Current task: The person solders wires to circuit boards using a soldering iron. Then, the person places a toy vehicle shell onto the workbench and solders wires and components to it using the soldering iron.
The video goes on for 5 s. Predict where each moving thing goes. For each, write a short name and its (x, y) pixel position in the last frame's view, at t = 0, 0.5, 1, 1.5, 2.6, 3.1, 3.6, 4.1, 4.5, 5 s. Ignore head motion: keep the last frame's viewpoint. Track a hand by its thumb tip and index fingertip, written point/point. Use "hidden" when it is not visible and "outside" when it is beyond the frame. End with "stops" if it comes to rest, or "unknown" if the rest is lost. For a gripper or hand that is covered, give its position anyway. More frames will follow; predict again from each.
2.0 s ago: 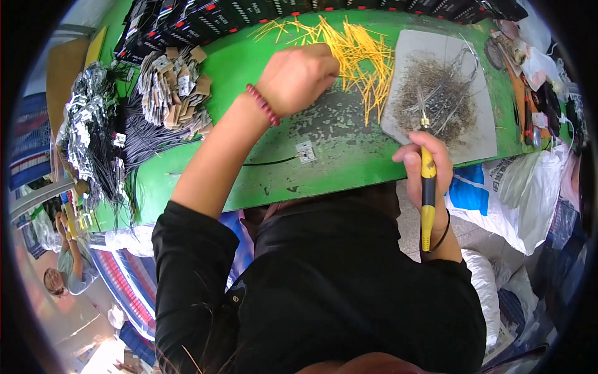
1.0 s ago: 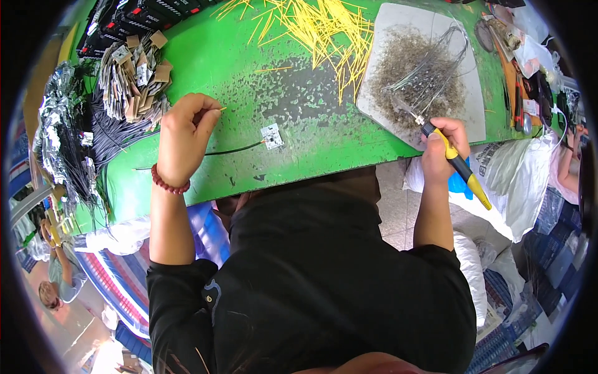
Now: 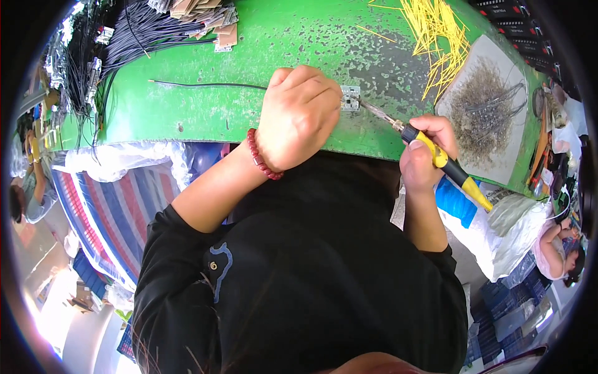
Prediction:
yellow and black soldering iron: (437, 157) (431, 159) (440, 160) (433, 158) (454, 165) (456, 164) (436, 161) (434, 162) (423, 136) (410, 136)
short yellow wire: (376, 34) (376, 34) (376, 34) (376, 34) (383, 34) (338, 100) (337, 100) (338, 101) (337, 96) (321, 110)
left hand: (330, 105)/(333, 107) (332, 104)/(335, 99) (331, 103)/(334, 100) (331, 104)/(332, 102) (373, 28)/(369, 19) (328, 114)/(327, 112) (326, 109)/(326, 107) (328, 110)/(327, 108) (326, 104)/(326, 104) (201, 60)/(196, 56)
right hand: (413, 140)/(416, 123) (406, 146)/(410, 129) (413, 143)/(415, 129) (398, 137)/(401, 125) (442, 147)/(444, 133) (443, 146)/(444, 133) (411, 144)/(416, 134) (408, 144)/(413, 134) (401, 128)/(413, 95) (390, 119)/(393, 98)

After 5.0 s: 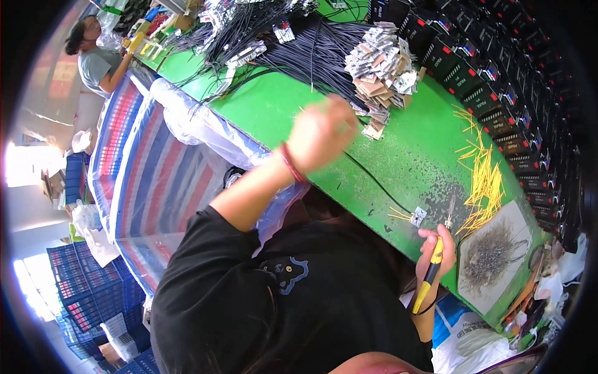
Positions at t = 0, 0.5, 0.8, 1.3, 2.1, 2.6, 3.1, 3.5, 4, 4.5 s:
yellow and black soldering iron: (437, 252) (442, 248) (442, 249) (441, 249) (444, 252) (516, 279) (484, 268) (479, 252) (459, 250) (457, 242)
silver toy vehicle part with black wires: (247, 53) (247, 53) (248, 53) (254, 48) (265, 29) (530, 267) (535, 229) (437, 103) (393, 121) (357, 137)
left hand: (350, 128)/(350, 124) (234, 93)/(230, 86) (245, 63)/(236, 52) (253, 56)/(252, 48) (252, 41)/(254, 26) (502, 227)/(519, 232) (511, 221)/(508, 206) (408, 97)/(404, 90) (396, 158)/(416, 145) (440, 208)/(442, 208)
right hand: (430, 237)/(439, 225) (434, 230)/(444, 218) (436, 231)/(447, 217) (437, 229)/(446, 216) (443, 229)/(447, 219) (490, 242)/(532, 244) (479, 231)/(501, 238) (477, 226)/(488, 223) (453, 227)/(463, 221) (445, 222)/(461, 213)

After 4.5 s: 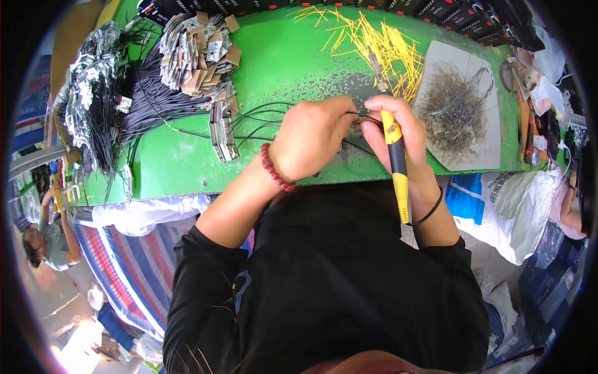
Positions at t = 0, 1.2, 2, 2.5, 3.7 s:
yellow and black soldering iron: (392, 134) (388, 167) (387, 151) (381, 161) (377, 157)
left hand: (345, 117)/(349, 114) (302, 141)/(311, 135) (332, 148)/(327, 146) (331, 148)/(328, 147) (331, 153)/(330, 150)
right hand: (363, 124)/(368, 104) (349, 167)/(359, 141) (355, 140)/(366, 119) (351, 147)/(361, 128) (346, 150)/(354, 127)

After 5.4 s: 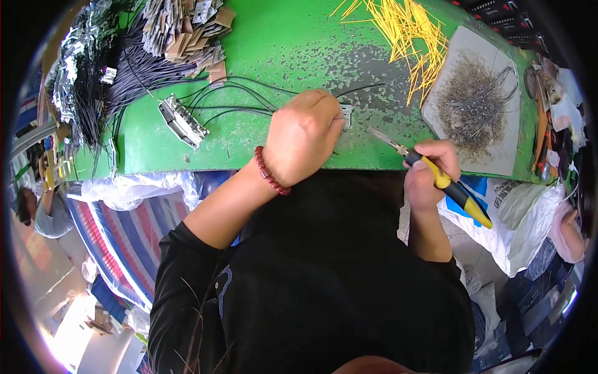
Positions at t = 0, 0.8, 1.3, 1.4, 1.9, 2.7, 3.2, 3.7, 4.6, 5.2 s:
yellow and black soldering iron: (437, 175) (428, 169) (431, 167) (432, 166) (429, 165) (420, 123) (384, 129) (399, 138) (391, 128) (401, 133)
right hand: (415, 160)/(419, 149) (402, 154)/(407, 144) (406, 151)/(411, 143) (406, 149)/(410, 142) (403, 146)/(406, 141) (389, 102)/(399, 82) (356, 113)/(359, 88) (367, 117)/(377, 95) (367, 106)/(368, 86) (371, 113)/(376, 90)

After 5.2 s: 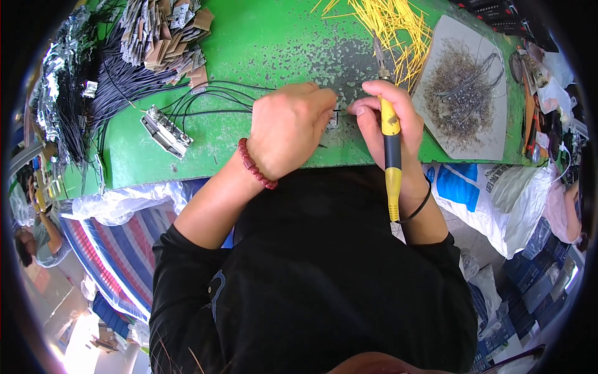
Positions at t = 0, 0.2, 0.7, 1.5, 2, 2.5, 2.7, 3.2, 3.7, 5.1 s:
yellow and black soldering iron: (391, 126) (383, 116) (377, 118) (485, 175) (481, 164) (472, 170) (435, 168) (425, 160) (420, 156) (423, 155)
right hand: (359, 108)/(363, 84) (354, 98)/(357, 75) (346, 108)/(350, 82) (480, 154)/(482, 139) (466, 140)/(470, 137) (457, 150)/(459, 142) (411, 152)/(416, 141) (396, 145)/(401, 135) (388, 140)/(395, 132) (395, 141)/(401, 131)

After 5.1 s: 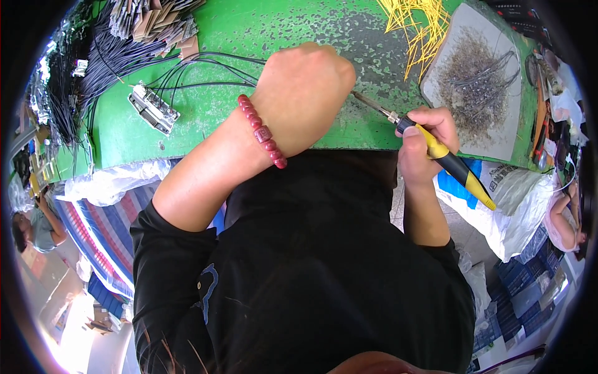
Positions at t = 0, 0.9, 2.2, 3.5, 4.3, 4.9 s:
yellow and black soldering iron: (434, 147) (385, 133) (369, 121) (383, 120) (407, 127) (403, 138)
small circuit board with black lead: hidden (332, 92) (346, 91) hidden (351, 100) hidden
short yellow wire: hidden (306, 105) (322, 100) hidden hidden hidden
short yellow wire: hidden (306, 99) (321, 95) hidden hidden hidden
silver toy vehicle part with black wires: (153, 108) (153, 108) (156, 66) (144, 119) stops
left hand: (327, 85)/(326, 82) (154, 61)/(152, 55) (166, 70)/(167, 64) (311, 100)/(304, 97) (333, 111)/(331, 102) (337, 106)/(338, 90)
right hand: (404, 128)/(411, 118) (355, 101)/(352, 90) (352, 102)/(350, 84) (352, 108)/(359, 82) (363, 107)/(385, 76) (352, 109)/(379, 81)

